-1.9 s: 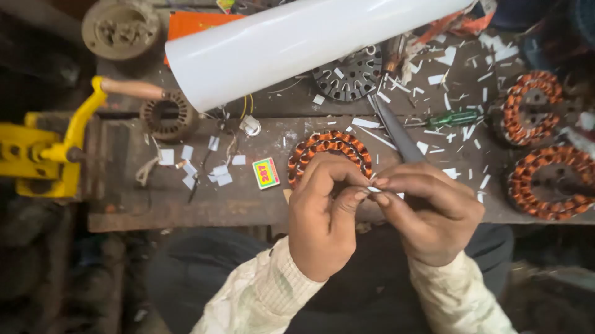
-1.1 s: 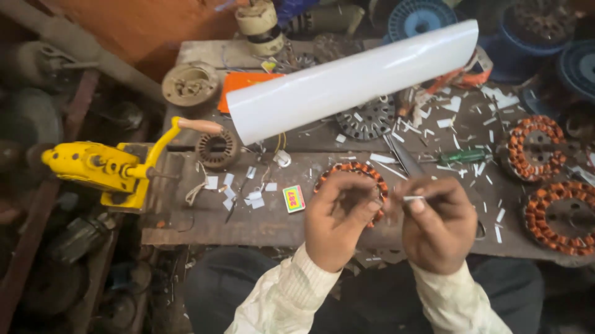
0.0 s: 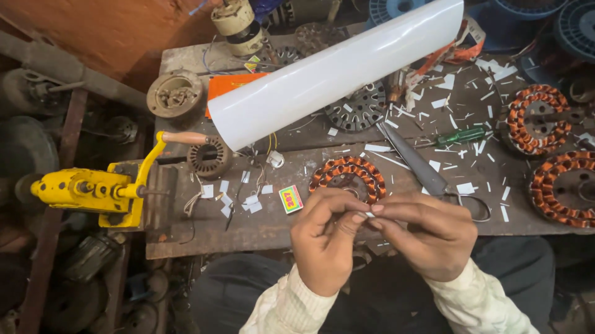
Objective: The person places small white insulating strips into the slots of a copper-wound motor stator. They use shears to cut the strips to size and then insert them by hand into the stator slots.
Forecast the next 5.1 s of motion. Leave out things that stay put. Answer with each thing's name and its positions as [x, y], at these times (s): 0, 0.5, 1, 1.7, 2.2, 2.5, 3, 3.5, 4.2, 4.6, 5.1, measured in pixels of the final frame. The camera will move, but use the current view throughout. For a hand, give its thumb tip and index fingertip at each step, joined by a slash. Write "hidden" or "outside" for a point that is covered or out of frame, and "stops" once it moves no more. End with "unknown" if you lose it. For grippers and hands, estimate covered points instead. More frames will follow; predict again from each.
copper-wound stator with shaft: [347, 184] [347, 184] [363, 195] [365, 224] [366, 227] [363, 226] stops
small white insulating piece: [369, 214] [385, 206] [380, 213] [373, 221] [375, 227] [373, 228] [372, 226] [376, 225] [374, 224] stops
left hand: [360, 211]/[361, 209] [359, 210]/[357, 195] [364, 174]/[351, 156] [361, 224]/[355, 205] [360, 229]/[351, 211] [360, 230]/[345, 215] [353, 233]/[356, 222] stops
right hand: [376, 222]/[381, 212] [392, 211]/[399, 198] [422, 178]/[428, 169] [378, 224]/[381, 221] [379, 231]/[382, 227] [376, 234]/[379, 227] [375, 235]/[379, 225] [379, 230]/[383, 223] [376, 232]/[377, 225] [376, 234]/[376, 227] [380, 230]/[383, 219]

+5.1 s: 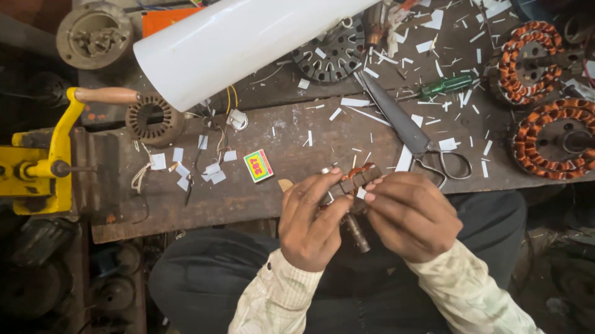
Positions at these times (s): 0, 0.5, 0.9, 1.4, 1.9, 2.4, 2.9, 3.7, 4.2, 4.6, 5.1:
copper-wound stator with shaft: [345, 187] [348, 187] [347, 186] [346, 187] [345, 189] [345, 195] [350, 202] [344, 209] [348, 212] [348, 213] [339, 209]
left hand: [337, 202]/[345, 194] [341, 210]/[352, 195] [344, 205]/[347, 196] [349, 197]/[333, 187] [354, 199]/[338, 191] [353, 201]/[341, 196] [364, 221]/[352, 189] [359, 232]/[351, 201] [360, 235]/[355, 206] [360, 235]/[355, 204] [352, 235]/[335, 171]
right hand: [368, 202]/[374, 192] [370, 205]/[373, 194] [373, 211]/[367, 192] [376, 194]/[389, 170] [365, 202]/[367, 177] [366, 201]/[371, 184] [371, 213]/[376, 189] [361, 223]/[371, 208] [361, 227]/[375, 211] [359, 228]/[377, 217] [358, 222]/[370, 182]

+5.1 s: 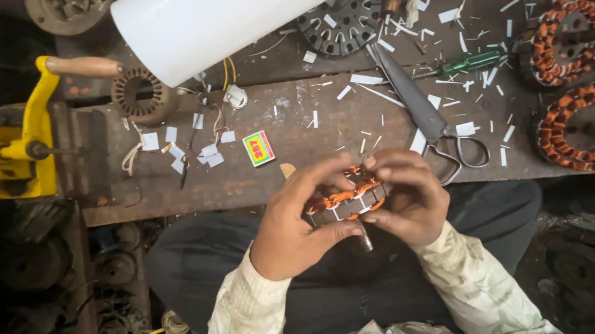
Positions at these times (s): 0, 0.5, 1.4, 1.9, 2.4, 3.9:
copper-wound stator with shaft: [346, 202] [330, 184] [342, 175] [350, 172] [355, 172] [348, 175]
left hand: [360, 232]/[344, 161] [320, 195]/[313, 159] [335, 202]/[326, 149] [364, 214]/[351, 162] [356, 204]/[358, 171] [346, 184]/[347, 184]
right hand: [366, 216]/[382, 173] [329, 246]/[360, 198] [363, 193]/[379, 178] [356, 226]/[382, 173] [375, 215]/[385, 169] [359, 188]/[376, 183]

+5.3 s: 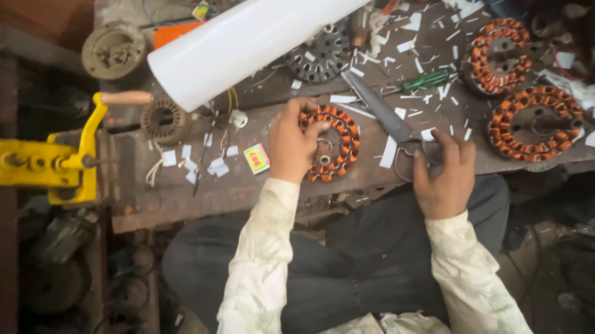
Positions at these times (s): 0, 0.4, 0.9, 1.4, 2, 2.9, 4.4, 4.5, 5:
large metal shears: [397, 129] [406, 135] [479, 201] [426, 249] [412, 211] [410, 206] stops
long white insulating strip: [389, 152] [389, 152] [389, 152] [419, 129] [433, 135] [440, 160] [442, 114] stops
left hand: [325, 123]/[310, 108] [307, 118]/[292, 101] [388, 182]/[397, 156] [401, 152]/[397, 146] [400, 159]/[397, 147] [405, 162]/[405, 149] [391, 159]/[389, 149] [390, 159]/[388, 151] [388, 163]/[385, 148]
right hand: [419, 154]/[437, 131] [425, 169]/[435, 130] [494, 241]/[475, 222] [429, 298]/[412, 252] [413, 226]/[391, 207] [385, 242]/[390, 208] stops

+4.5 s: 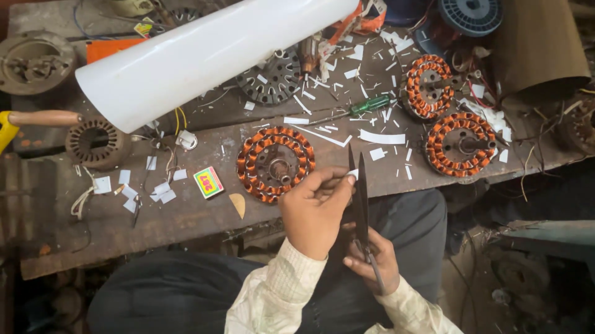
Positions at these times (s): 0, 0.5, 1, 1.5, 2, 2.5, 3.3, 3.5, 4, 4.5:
large metal shears: [362, 225] [362, 223] [384, 139] [366, 126] stops
small white insulating piece: [352, 174] [351, 178] [259, 188] [272, 190] [286, 205] [300, 216] [280, 212] [278, 216] [294, 200] [287, 203]
left hand: [349, 181]/[347, 173] [349, 184]/[344, 171] [256, 194]/[252, 178] [270, 199]/[262, 192] [282, 214]/[276, 204] [297, 220]/[291, 215] [272, 216]/[270, 213] [271, 217]/[268, 212] [286, 206]/[280, 196] [283, 205]/[283, 199]
right hand: [345, 262]/[345, 228] [344, 262]/[345, 227] [381, 167]/[402, 152] [362, 142]/[371, 125] [299, 207]/[294, 189] [311, 219]/[316, 209] [293, 218]/[292, 204] [287, 222]/[291, 208] [299, 202]/[306, 181] [297, 210]/[293, 200]

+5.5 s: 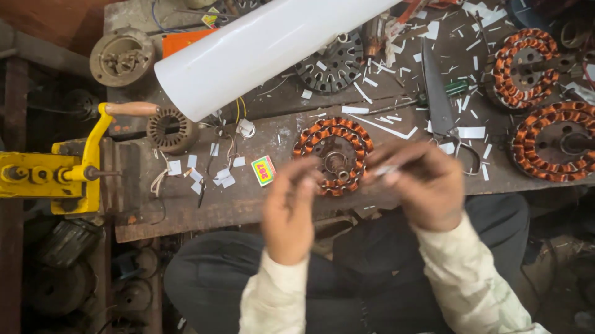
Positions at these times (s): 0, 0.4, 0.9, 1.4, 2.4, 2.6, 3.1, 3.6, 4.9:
copper-wound stator with shaft: [333, 157] [340, 163] [347, 178] [351, 185] [347, 189] [347, 188] [348, 189] [350, 189] [348, 175]
small white insulating piece: [385, 171] [380, 174] [373, 178] [366, 191] [363, 196] [364, 196] [367, 194] [364, 191] [358, 181]
left hand: [311, 180]/[315, 164] [345, 140]/[331, 112] [341, 187]/[339, 173] [348, 197]/[354, 188] [346, 200]/[351, 194] [345, 200]/[352, 193] [347, 202]/[353, 193] [349, 207]/[358, 192] [355, 191]/[349, 183]
right hand: [390, 180]/[395, 167] [413, 138]/[411, 126] [377, 186]/[385, 180] [374, 202]/[372, 193] [370, 207]/[370, 198] [371, 206]/[369, 197] [370, 201]/[373, 193] [375, 199]/[373, 187] [371, 185]/[370, 173]

